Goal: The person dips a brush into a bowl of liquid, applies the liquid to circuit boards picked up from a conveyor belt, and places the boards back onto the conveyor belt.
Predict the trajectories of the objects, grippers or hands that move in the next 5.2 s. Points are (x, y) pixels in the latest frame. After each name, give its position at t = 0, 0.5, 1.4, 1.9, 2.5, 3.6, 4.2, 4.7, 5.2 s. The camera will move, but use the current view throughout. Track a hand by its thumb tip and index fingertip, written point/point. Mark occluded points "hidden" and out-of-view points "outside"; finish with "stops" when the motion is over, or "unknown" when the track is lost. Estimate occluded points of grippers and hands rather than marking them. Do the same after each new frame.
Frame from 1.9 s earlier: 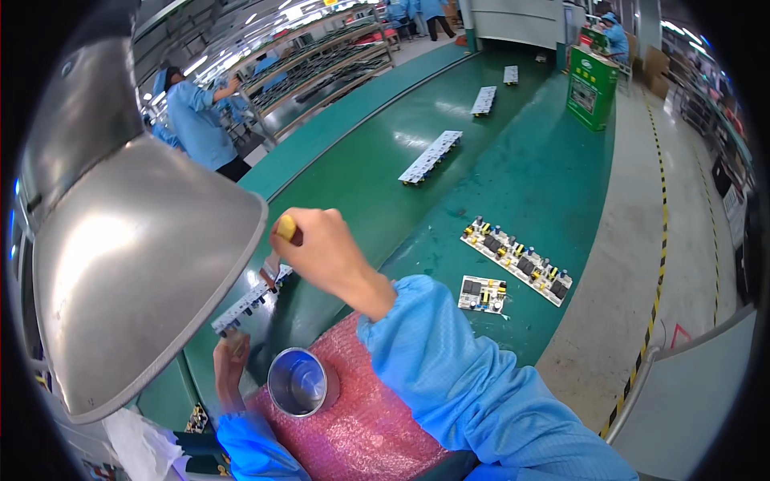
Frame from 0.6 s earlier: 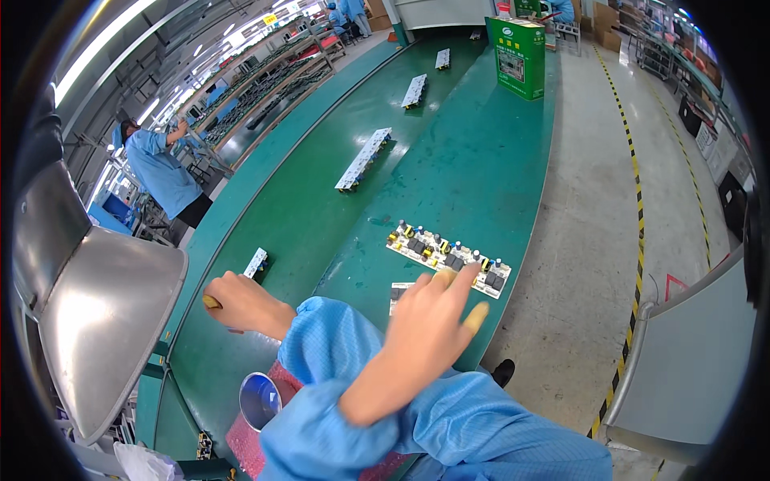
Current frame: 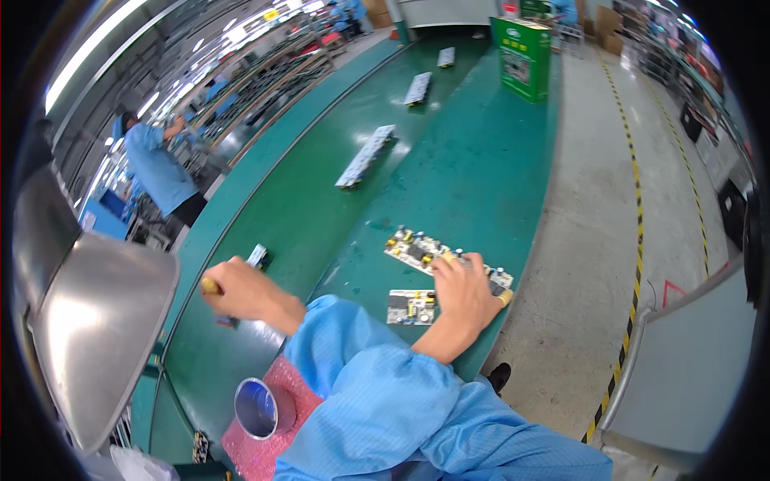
brush with yellow handle: (217, 298) (228, 297) (236, 332) (234, 326) (231, 318) (238, 381) (223, 365) (240, 368) (232, 335)
long white circuit board: (448, 263) (454, 251) (278, 245) (207, 270) (180, 334) (180, 363) (179, 349) (180, 342) (179, 340)
left hand: (504, 291)/(466, 262) (517, 297)/(481, 251) (327, 277)/(295, 253) (237, 281)/(211, 265) (170, 356)/(166, 340) (158, 412)/(163, 372) (157, 408)/(159, 372) (162, 397)/(165, 366) (159, 396)/(166, 359)
right hand: (214, 293)/(219, 296) (224, 286)/(223, 282) (249, 336)/(235, 339) (257, 334)/(249, 335) (234, 309)/(227, 306) (235, 379)/(232, 372) (219, 359)/(217, 350) (226, 360)/(221, 351) (220, 326)/(225, 317)

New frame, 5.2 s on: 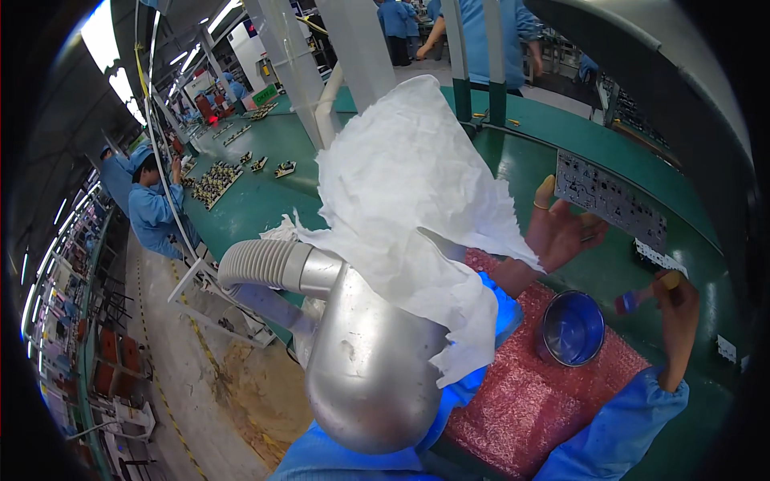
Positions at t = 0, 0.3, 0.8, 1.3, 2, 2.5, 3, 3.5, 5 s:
brush with yellow handle: (647, 292) (671, 283) hidden hidden (724, 304) (724, 304) hidden hidden hidden
long white circuit board: (610, 200) (614, 217) (630, 274) (592, 258) hidden hidden (593, 250) (600, 266) hidden
left hand: (538, 172)/(593, 186) (557, 189)/(600, 200) (602, 235)/(629, 238) (591, 226)/(615, 225) (565, 206)/(599, 210) (558, 199)/(594, 206) (584, 217)/(618, 221) (592, 229)/(619, 231) (586, 227)/(605, 223)
right hand: (660, 282)/(661, 280) (700, 281)/(698, 273) (689, 286)/(694, 264) (699, 285)/(706, 268) (718, 287)/(715, 284) (721, 291)/(718, 288) (719, 284)/(718, 274) (679, 278)/(688, 261) (673, 279)/(681, 262)

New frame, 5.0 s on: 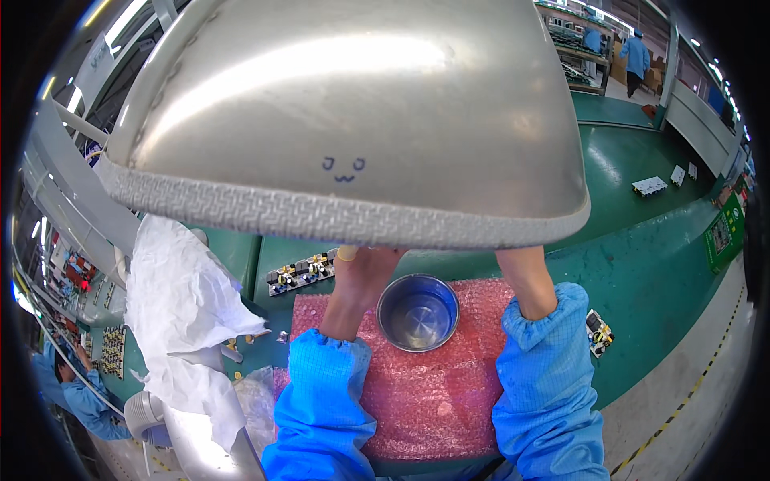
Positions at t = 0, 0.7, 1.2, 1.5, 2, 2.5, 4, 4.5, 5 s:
left hand: (349, 227)/(376, 206) (313, 231)/(351, 198) (305, 237)/(340, 194) (310, 232)/(348, 192) (317, 232)/(353, 195) (322, 233)/(360, 193) (353, 227)/(387, 199) (347, 219)/(382, 196) (351, 228)/(383, 205)
right hand: (485, 201)/(487, 177) (526, 195)/(526, 175) (536, 202)/(529, 184) (521, 206)/(517, 186) (507, 210)/(506, 188) (488, 223)/(492, 200) (468, 248)/(469, 224) (501, 217)/(512, 191) (474, 261)/(468, 239)

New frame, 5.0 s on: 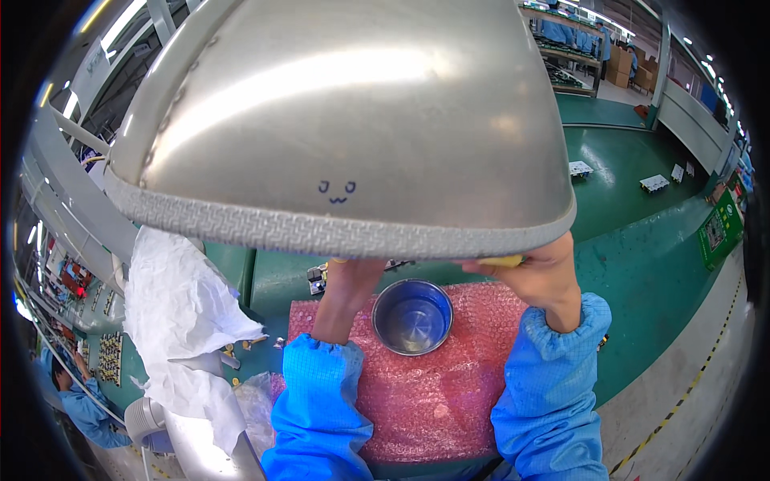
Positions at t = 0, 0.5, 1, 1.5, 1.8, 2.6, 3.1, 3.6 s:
brush with yellow handle: (497, 261) (504, 212) (508, 179) (510, 180) (497, 194) (480, 209) (472, 221) (464, 233)
long white circuit board: hidden hidden (386, 197) (378, 191) (451, 185) stops
long white circuit board: (325, 277) (325, 277) (325, 277) (325, 277) (325, 277) (411, 258) (404, 255) (352, 263)
left hand: (347, 233)/(378, 210) (322, 237)/(357, 207) (295, 209)/(324, 199) (368, 185)/(367, 176) (379, 208)/(380, 217) (399, 255)/(395, 246) (394, 258)/(395, 253) (356, 265)/(343, 259)
right hand: (469, 265)/(463, 244) (482, 189)/(481, 175) (519, 171)/(520, 172) (514, 180)/(518, 174) (503, 192)/(507, 174) (490, 205)/(491, 202) (484, 212)/(485, 198) (472, 228)/(470, 209)

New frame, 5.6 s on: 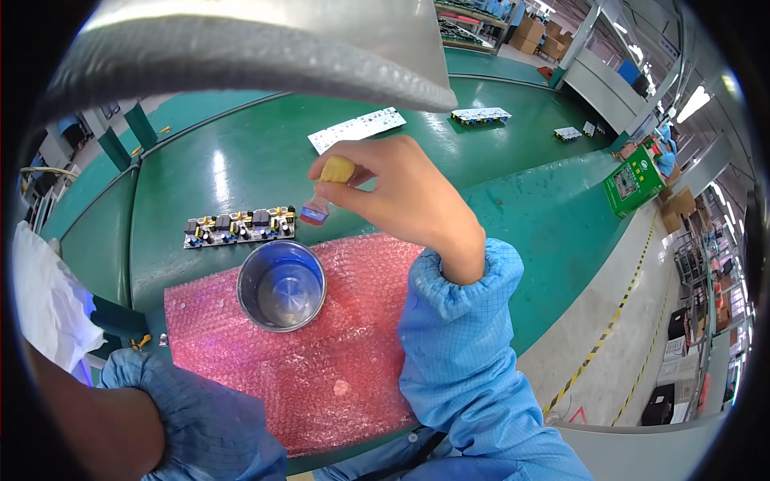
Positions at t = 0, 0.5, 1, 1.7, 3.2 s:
brush with yellow handle: (326, 189) (335, 185) (329, 189) (322, 218) (278, 268)
long white circuit board: (239, 226) (239, 226) (239, 226) (268, 232) hidden
right hand: (335, 189)/(337, 179) (344, 185)/(340, 173) (338, 188)/(332, 172) (345, 205)/(339, 172) (270, 248)/(273, 239)

